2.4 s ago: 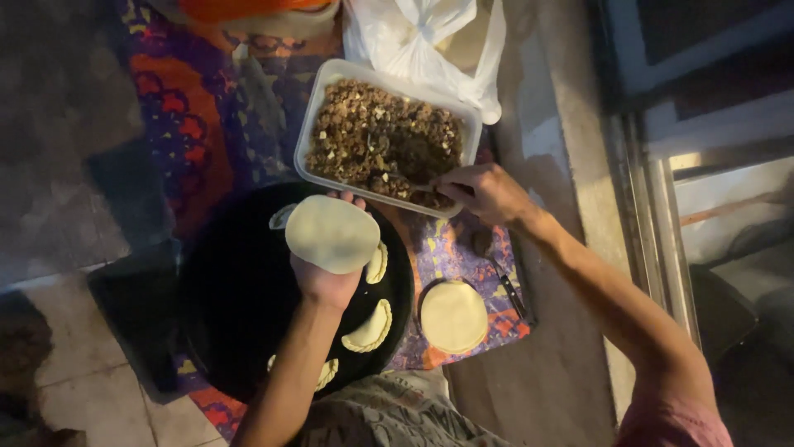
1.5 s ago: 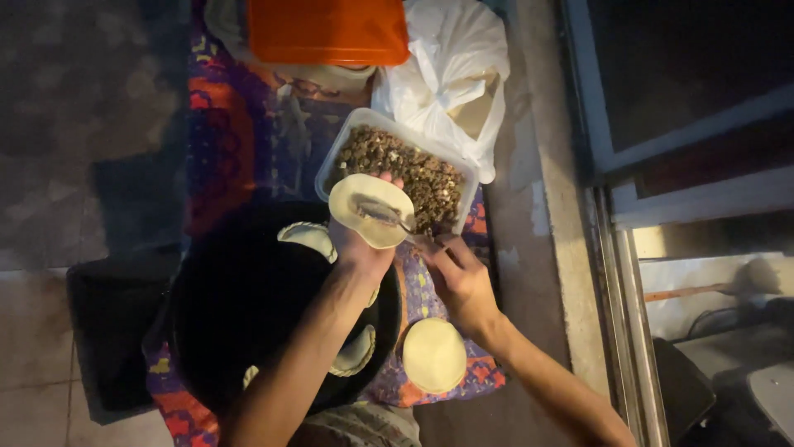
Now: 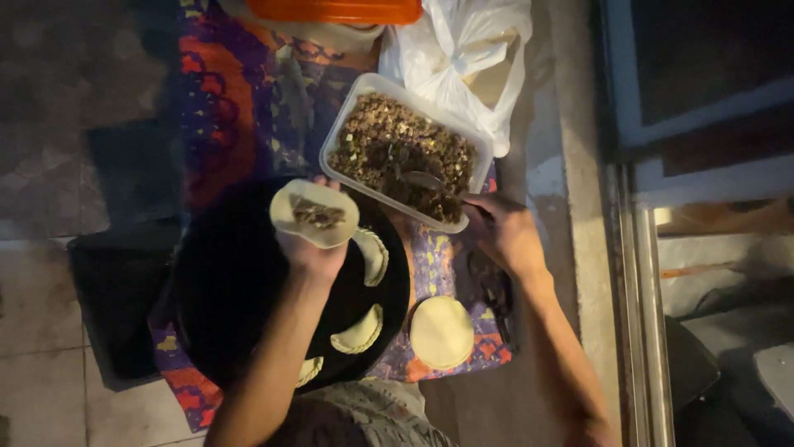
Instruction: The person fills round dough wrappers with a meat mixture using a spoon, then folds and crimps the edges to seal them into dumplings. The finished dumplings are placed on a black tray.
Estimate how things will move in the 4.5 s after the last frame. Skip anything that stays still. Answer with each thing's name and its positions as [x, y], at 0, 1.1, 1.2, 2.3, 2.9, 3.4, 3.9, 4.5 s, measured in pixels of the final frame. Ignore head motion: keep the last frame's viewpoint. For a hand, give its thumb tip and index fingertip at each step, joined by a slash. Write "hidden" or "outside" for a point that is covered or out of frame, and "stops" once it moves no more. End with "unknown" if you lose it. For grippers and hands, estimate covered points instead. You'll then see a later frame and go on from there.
round dough wrapper (dumpling): [315, 214] [326, 227] [325, 227] [375, 205] [370, 207] [348, 207] [345, 208] [365, 206]
metal serving spoon with black handle: [449, 194] [428, 199] [427, 197] [421, 231] [409, 237] [463, 180] [427, 180] [437, 205]
left hand: [288, 200]/[305, 187] [304, 208]/[321, 198] [303, 209]/[319, 199] [346, 177]/[374, 159] [348, 182]/[371, 167] [326, 189]/[343, 181] [327, 188]/[341, 185] [338, 188]/[360, 176]
right hand: [465, 209]/[462, 202] [437, 201]/[432, 197] [440, 199]/[436, 195] [432, 254]/[428, 247] [416, 262]/[417, 255] [467, 202]/[466, 197] [433, 195]/[431, 180] [451, 219]/[450, 216]

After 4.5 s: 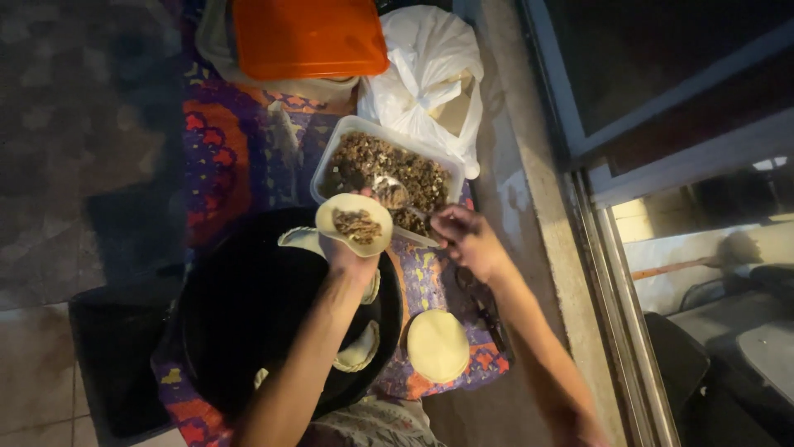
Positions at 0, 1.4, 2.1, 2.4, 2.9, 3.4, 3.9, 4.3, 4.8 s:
round dough wrapper (dumpling): [355, 225] [360, 235] [373, 243] [376, 240] [379, 245] [391, 255] [388, 261] [373, 258] [349, 254]
metal serving spoon with black handle: [417, 212] [406, 260] [397, 260] [392, 262] [398, 261] [412, 263] [412, 265] [397, 291] [459, 232]
left hand: [330, 211]/[349, 198] [344, 216]/[361, 207] [350, 227]/[372, 206] [352, 227]/[369, 205] [353, 225]/[375, 205] [345, 233]/[388, 209] [354, 237]/[389, 222] [344, 236]/[378, 225] [319, 236]/[345, 231]
right hand: [430, 223]/[430, 222] [427, 286]/[428, 287] [412, 282]/[411, 283] [406, 283]/[405, 284] [407, 280]/[412, 285] [427, 289]/[426, 285] [418, 293]/[421, 283] [416, 323]/[416, 319] [467, 268]/[467, 268]

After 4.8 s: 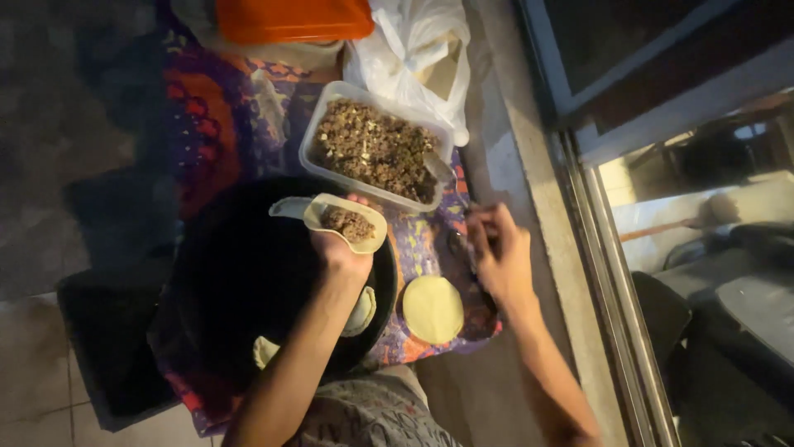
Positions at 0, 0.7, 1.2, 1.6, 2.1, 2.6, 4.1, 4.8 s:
round dough wrapper (dumpling): [346, 223] [341, 219] [343, 225] [344, 224] [348, 208] [361, 216] [345, 226] [359, 253]
metal serving spoon with black handle: [457, 192] [415, 188] [398, 190] [385, 187] [407, 194] [394, 226] [429, 192] [429, 175]
left hand: [316, 206]/[342, 200] [310, 205]/[333, 199] [311, 208]/[334, 202] [310, 208]/[335, 203] [313, 201]/[338, 185] [324, 207]/[349, 189] [312, 209]/[339, 201] [327, 236]/[357, 226]
right hand: [465, 227]/[465, 227] [428, 182]/[430, 181] [414, 188]/[412, 188] [401, 191]/[400, 183] [421, 198]/[425, 202] [409, 254]/[408, 256] [442, 231]/[447, 229] [417, 202]/[433, 176]

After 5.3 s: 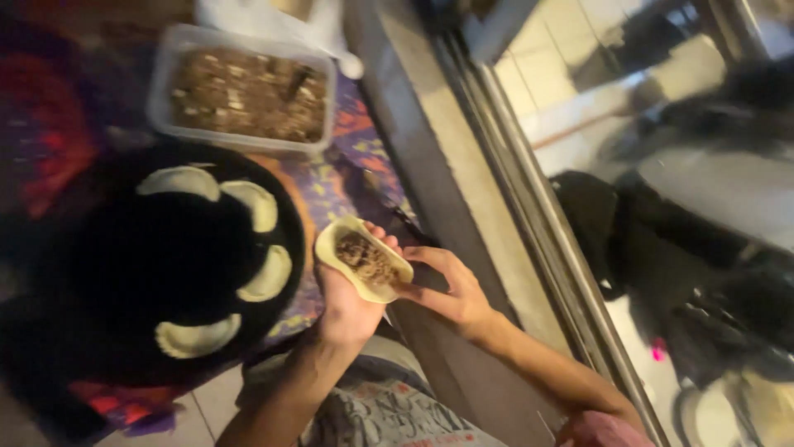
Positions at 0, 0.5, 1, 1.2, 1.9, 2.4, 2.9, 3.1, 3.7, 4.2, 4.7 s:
round dough wrapper (dumpling): [363, 260] [402, 307] [400, 422] [401, 433] [394, 418] [390, 426] [394, 439] [397, 439] outside outside outside
left hand: [319, 237]/[367, 231] [346, 299]/[390, 264] [430, 428]/[380, 413] outside/[408, 440] outside/[396, 446] outside/[394, 446] outside outside outside outside outside/[405, 446]
right hand: [405, 292]/[407, 264] [443, 314]/[445, 313] [432, 383]/[437, 377] [436, 398]/[438, 393] [429, 381]/[448, 377] [419, 391]/[443, 383] [413, 408]/[444, 397] [416, 407]/[448, 396] [419, 411]/[456, 402] [414, 441]/[417, 437] [419, 421]/[423, 407]

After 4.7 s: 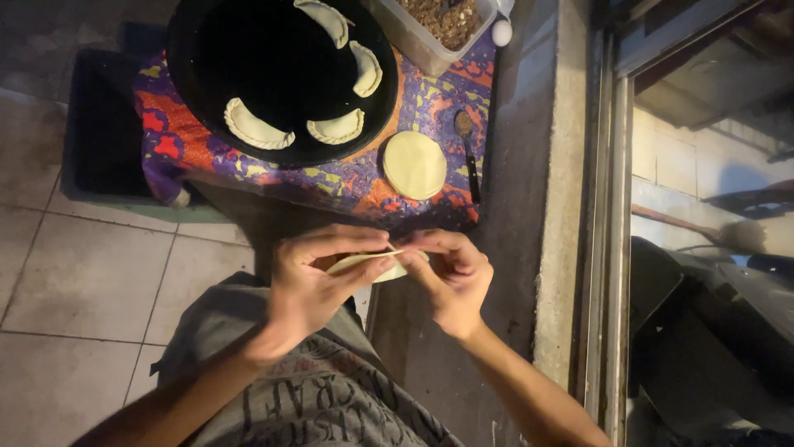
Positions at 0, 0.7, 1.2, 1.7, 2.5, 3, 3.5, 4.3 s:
round dough wrapper (dumpling): [370, 264] [361, 241] [363, 250] [361, 263] [368, 266] [374, 266] [375, 272] [370, 286]
left hand: [389, 264]/[385, 242] [394, 267]/[381, 235] [391, 272]/[378, 250] [390, 278]/[377, 244] [385, 279]/[374, 252] [388, 282]/[378, 256] [381, 286]/[371, 266] [383, 296]/[373, 282]
right hand: [401, 254]/[414, 243] [407, 247]/[421, 235] [403, 255]/[418, 237] [387, 268]/[403, 250] [385, 269]/[401, 250] [389, 268]/[406, 251] [385, 273]/[400, 260] [373, 286]/[383, 273]

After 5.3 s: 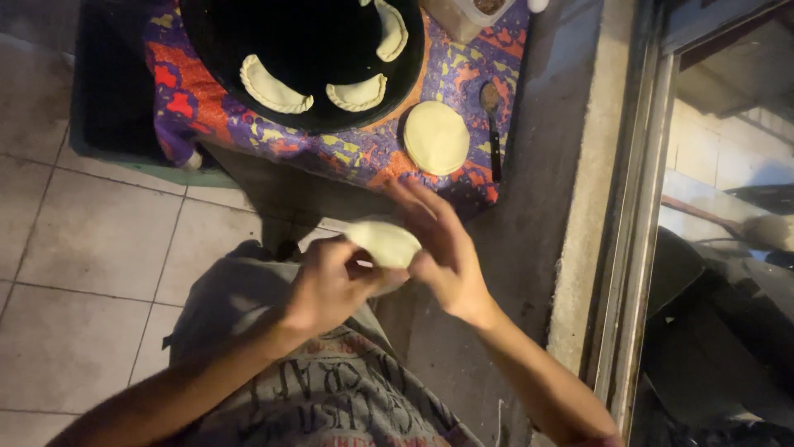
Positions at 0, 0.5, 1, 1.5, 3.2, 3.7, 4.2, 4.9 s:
round dough wrapper (dumpling): [382, 243] [367, 232] [395, 231] [400, 231] [426, 217] [421, 202] [425, 200] [416, 204]
left hand: [393, 266]/[386, 246] [391, 237]/[381, 205] [396, 230]/[397, 219] [409, 225]/[413, 212] unknown
right hand: [418, 273]/[402, 191] [404, 223]/[395, 212] [414, 226]/[414, 213] [410, 225]/[412, 213] [424, 216]/[408, 206] [440, 193]/[427, 185] [457, 197]/[431, 195] [443, 204]/[428, 196]

